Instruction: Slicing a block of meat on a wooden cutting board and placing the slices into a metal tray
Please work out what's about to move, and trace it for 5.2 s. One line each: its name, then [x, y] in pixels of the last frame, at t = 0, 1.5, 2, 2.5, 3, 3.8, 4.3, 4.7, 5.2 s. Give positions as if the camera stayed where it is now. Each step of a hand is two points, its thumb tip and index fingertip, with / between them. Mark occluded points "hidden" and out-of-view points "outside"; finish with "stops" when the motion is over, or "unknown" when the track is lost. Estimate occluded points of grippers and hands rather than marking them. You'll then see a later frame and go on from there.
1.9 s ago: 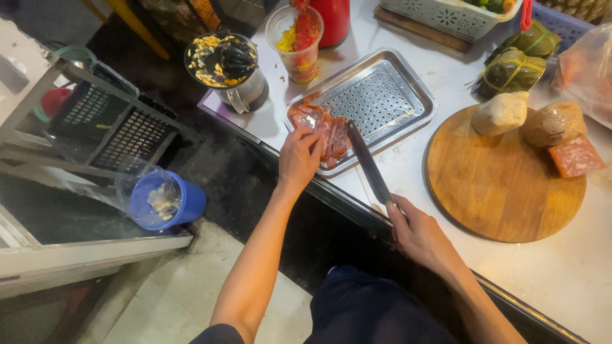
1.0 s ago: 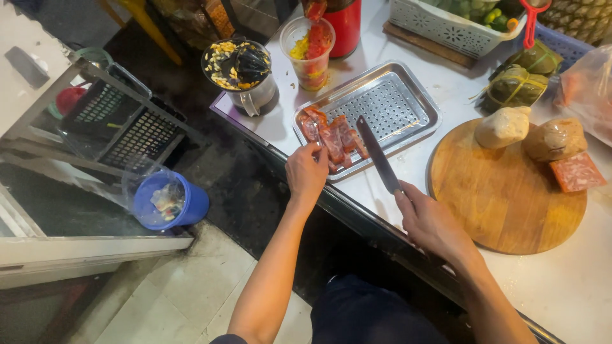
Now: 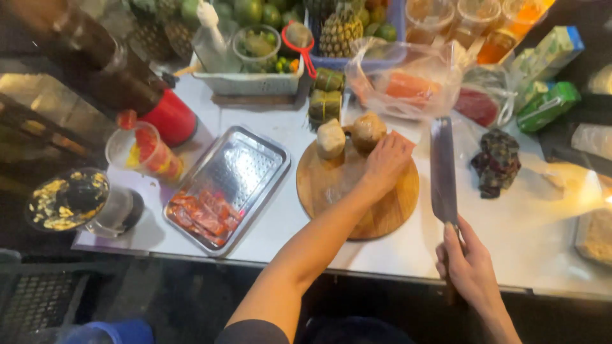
large kitchen knife with wooden handle: [445, 199] [377, 227] [370, 215] [364, 205] [370, 211] [383, 230] [386, 230] [382, 223] [385, 208]
block of red-skinned cured meat: [402, 146] [358, 204] stops
left hand: [404, 153]/[406, 146] [362, 217]/[351, 205] [361, 217]/[351, 201] [363, 216]/[351, 198] [363, 216]/[354, 199] [361, 217]/[351, 203] [362, 216]/[351, 201] stops
right hand: [447, 229]/[443, 212] [401, 264]/[397, 243] [389, 244]/[386, 231] [383, 231]/[381, 223] [388, 237]/[387, 228] [409, 265]/[402, 248] [407, 264]/[403, 244] [405, 254]/[399, 244] [405, 233]/[398, 226]

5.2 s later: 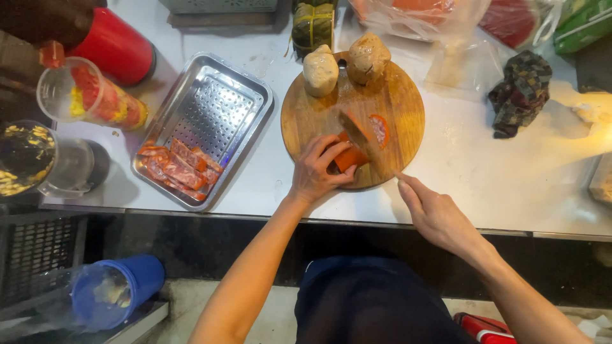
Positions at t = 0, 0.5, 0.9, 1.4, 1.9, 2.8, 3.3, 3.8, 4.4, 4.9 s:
large kitchen knife with wooden handle: [382, 156] [375, 176] [362, 160] [363, 160] [376, 154] [374, 175] [379, 177] [364, 167] [354, 157] [348, 150]
right hand: [403, 184]/[395, 175] [405, 214]/[397, 196] [383, 188]/[380, 177] [383, 189]/[381, 180] [399, 183]/[394, 175] [402, 212]/[393, 197] [408, 213]/[400, 199] [390, 199]/[383, 185] [379, 185]/[375, 176] [369, 178]/[366, 170]

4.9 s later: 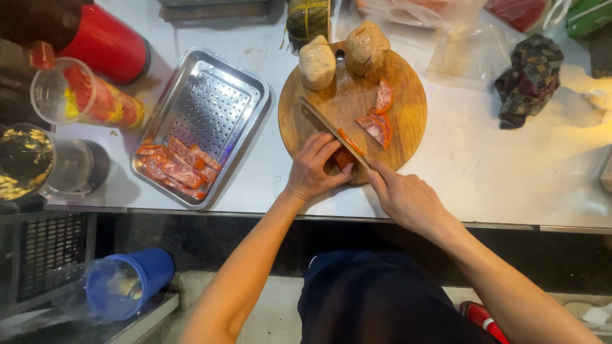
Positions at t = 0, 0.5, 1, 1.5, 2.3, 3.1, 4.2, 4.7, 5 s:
large kitchen knife with wooden handle: [347, 145] [359, 152] [361, 166] [355, 159] [363, 165] [369, 178] [360, 166] stops
right hand: [369, 174]/[366, 165] [385, 181]/[378, 173] [386, 201]/[382, 187] [377, 188]/[373, 178] [386, 195]/[383, 183] [394, 215]/[386, 199] [384, 197]/[379, 184] [382, 202]/[376, 188] [381, 203]/[376, 189]

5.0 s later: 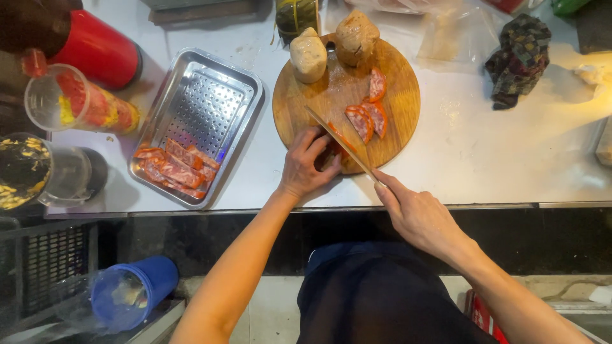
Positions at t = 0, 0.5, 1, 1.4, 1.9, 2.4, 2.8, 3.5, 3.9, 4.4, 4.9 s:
large kitchen knife with wooden handle: [354, 156] [358, 160] [361, 163] [364, 144] [350, 157] [344, 148] [339, 140] [355, 149] [349, 157] [358, 167] [357, 166]
right hand: [380, 188]/[374, 176] [384, 191]/[375, 180] [388, 196]/[381, 184] [384, 168]/[379, 164] [375, 189]/[369, 176] [368, 176]/[362, 169] [360, 166]/[356, 159] [380, 181]/[373, 171] [375, 190]/[369, 179] [383, 198]/[375, 187] [383, 194]/[374, 185]

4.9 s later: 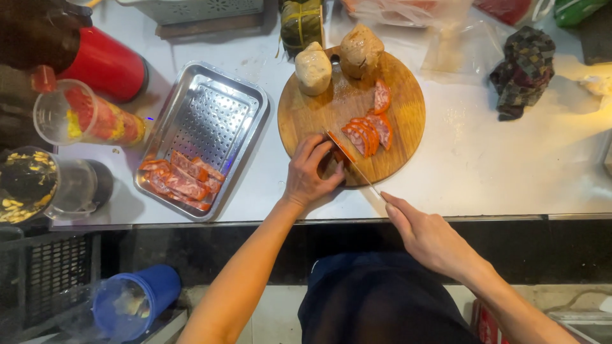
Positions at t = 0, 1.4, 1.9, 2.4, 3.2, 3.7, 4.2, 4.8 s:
large kitchen knife with wooden handle: [363, 178] [348, 162] [353, 165] [350, 157] [360, 154] [351, 159] [353, 162] [345, 153]
right hand: [390, 206]/[380, 196] [372, 192]/[367, 182] [381, 195]/[372, 186] [373, 183]/[366, 175] [387, 184]/[376, 176] [379, 189]/[370, 183] [381, 194]/[372, 185] [369, 179]/[364, 173]

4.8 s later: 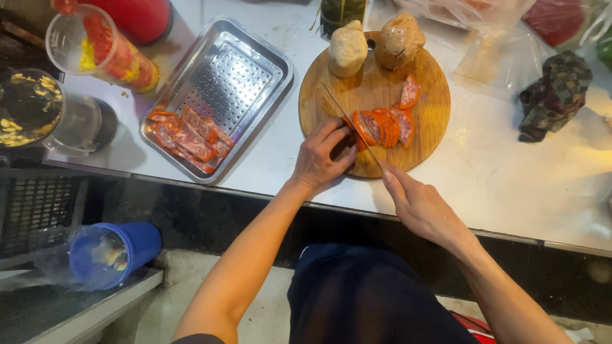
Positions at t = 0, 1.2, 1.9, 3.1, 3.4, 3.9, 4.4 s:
large kitchen knife with wooden handle: [363, 141] [378, 157] [376, 154] [413, 178] [349, 177] [214, 153] [302, 134]
block of red-skinned cured meat: [356, 137] [362, 131] [376, 126] [404, 130] [318, 135] [161, 122] [122, 123]
left hand: [357, 146]/[350, 133] [359, 144]/[351, 132] [358, 144]/[350, 132] [408, 126]/[401, 109] [331, 121]/[318, 106] [191, 118]/[186, 104] [166, 105]/[166, 86]
right hand: [384, 172]/[377, 166] [407, 189]/[396, 181] [404, 185]/[391, 175] [423, 194]/[410, 203] [362, 188]/[354, 200] [222, 156]/[222, 170] [315, 155]/[306, 153]

